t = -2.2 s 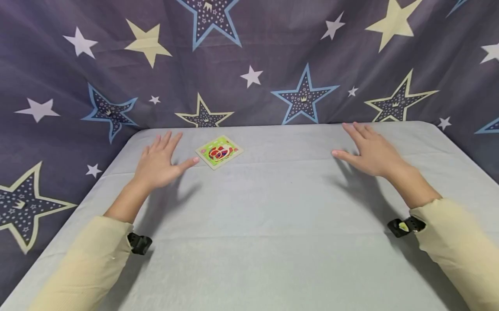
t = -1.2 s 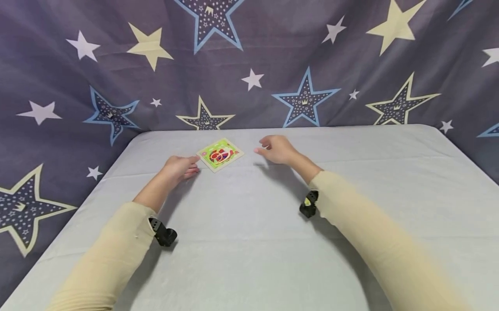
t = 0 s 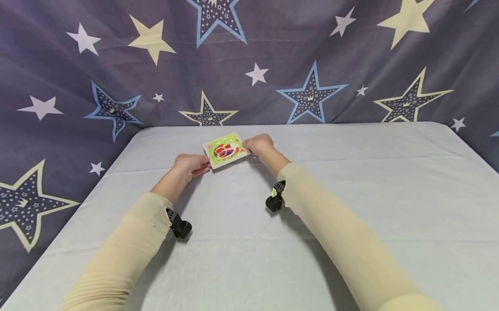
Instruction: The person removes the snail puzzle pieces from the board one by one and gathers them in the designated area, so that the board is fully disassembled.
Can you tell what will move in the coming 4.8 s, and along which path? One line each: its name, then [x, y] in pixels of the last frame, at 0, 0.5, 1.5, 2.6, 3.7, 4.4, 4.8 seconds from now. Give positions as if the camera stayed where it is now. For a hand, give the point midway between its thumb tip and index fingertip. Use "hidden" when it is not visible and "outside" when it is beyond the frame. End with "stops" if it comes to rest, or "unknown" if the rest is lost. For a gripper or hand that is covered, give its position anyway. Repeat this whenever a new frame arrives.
wooden snail puzzle board: [226, 150] [237, 152] [263, 171] [284, 210] [283, 215] stops
left hand: [204, 160] [214, 159] [238, 173] [254, 211] [254, 215] stops
right hand: [239, 145] [250, 147] [279, 170] [302, 212] stops

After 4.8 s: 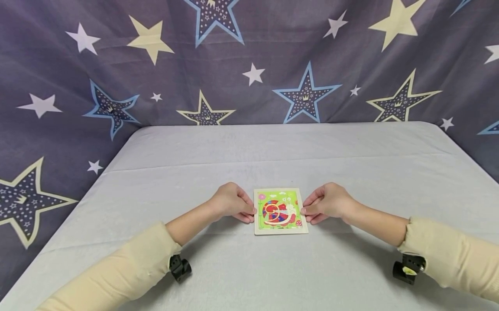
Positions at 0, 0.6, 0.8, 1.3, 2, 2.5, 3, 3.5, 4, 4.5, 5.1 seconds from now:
left hand: [251, 212] [248, 211] [248, 211] [251, 208] [268, 218] unknown
right hand: [296, 210] [294, 210] [294, 210] [297, 205] [285, 196] stops

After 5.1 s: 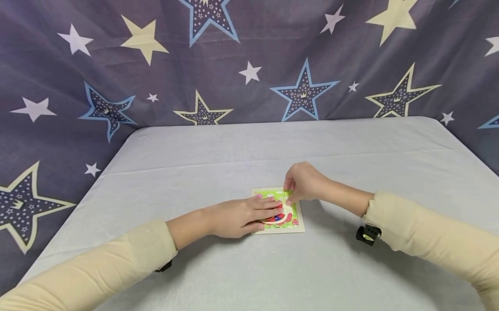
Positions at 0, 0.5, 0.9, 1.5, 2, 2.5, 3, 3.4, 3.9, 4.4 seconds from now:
green corner puzzle piece: [288, 195] [288, 195] [288, 194] [287, 194] [286, 193] [287, 193] [287, 194] [290, 193] [311, 178] [333, 166]
right hand: [282, 198] [282, 200] [282, 199] [282, 196] [282, 195] [280, 191] [278, 191] [283, 186] [302, 173] [325, 160]

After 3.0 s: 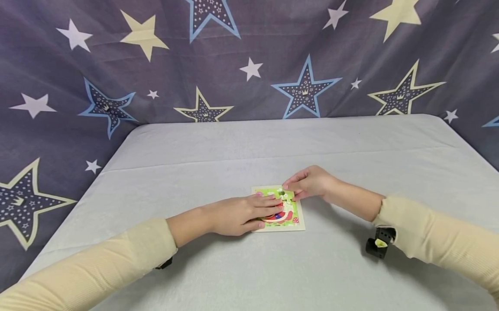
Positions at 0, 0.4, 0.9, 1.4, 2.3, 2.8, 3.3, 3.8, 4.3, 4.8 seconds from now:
green corner puzzle piece: [288, 193] [290, 191] [312, 176] [335, 165] [342, 168] [343, 171] stops
right hand: [279, 189] [284, 184] [304, 172] [327, 158] [334, 161] [334, 164] [332, 167] [333, 167] [336, 166] [311, 168]

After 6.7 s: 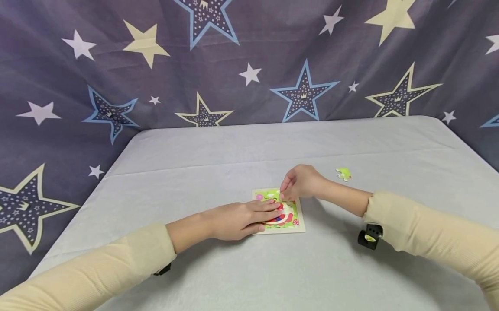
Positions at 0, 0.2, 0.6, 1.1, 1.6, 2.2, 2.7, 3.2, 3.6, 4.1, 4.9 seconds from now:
green puzzle piece with red tab: [275, 194] [274, 194] [274, 194] [275, 187] [292, 179] [322, 171] [321, 174] stops
right hand: [278, 196] [275, 192] [272, 192] [276, 185] [292, 176] [319, 167] [319, 170] [319, 171] [315, 168] [283, 179] [264, 193]

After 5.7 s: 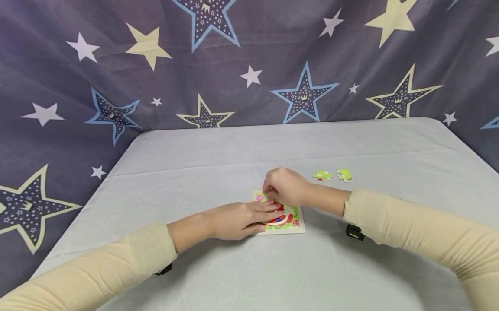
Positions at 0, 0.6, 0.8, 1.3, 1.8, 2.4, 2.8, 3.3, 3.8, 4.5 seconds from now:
green puzzle piece with pink sun: [261, 198] [261, 198] [261, 198] [262, 198] [262, 198] [273, 181] [298, 171] [301, 176] [301, 177] hidden
right hand: [262, 195] [263, 194] [262, 196] [262, 195] [260, 194] [270, 176] [293, 168] [297, 172] [297, 169] [284, 206]

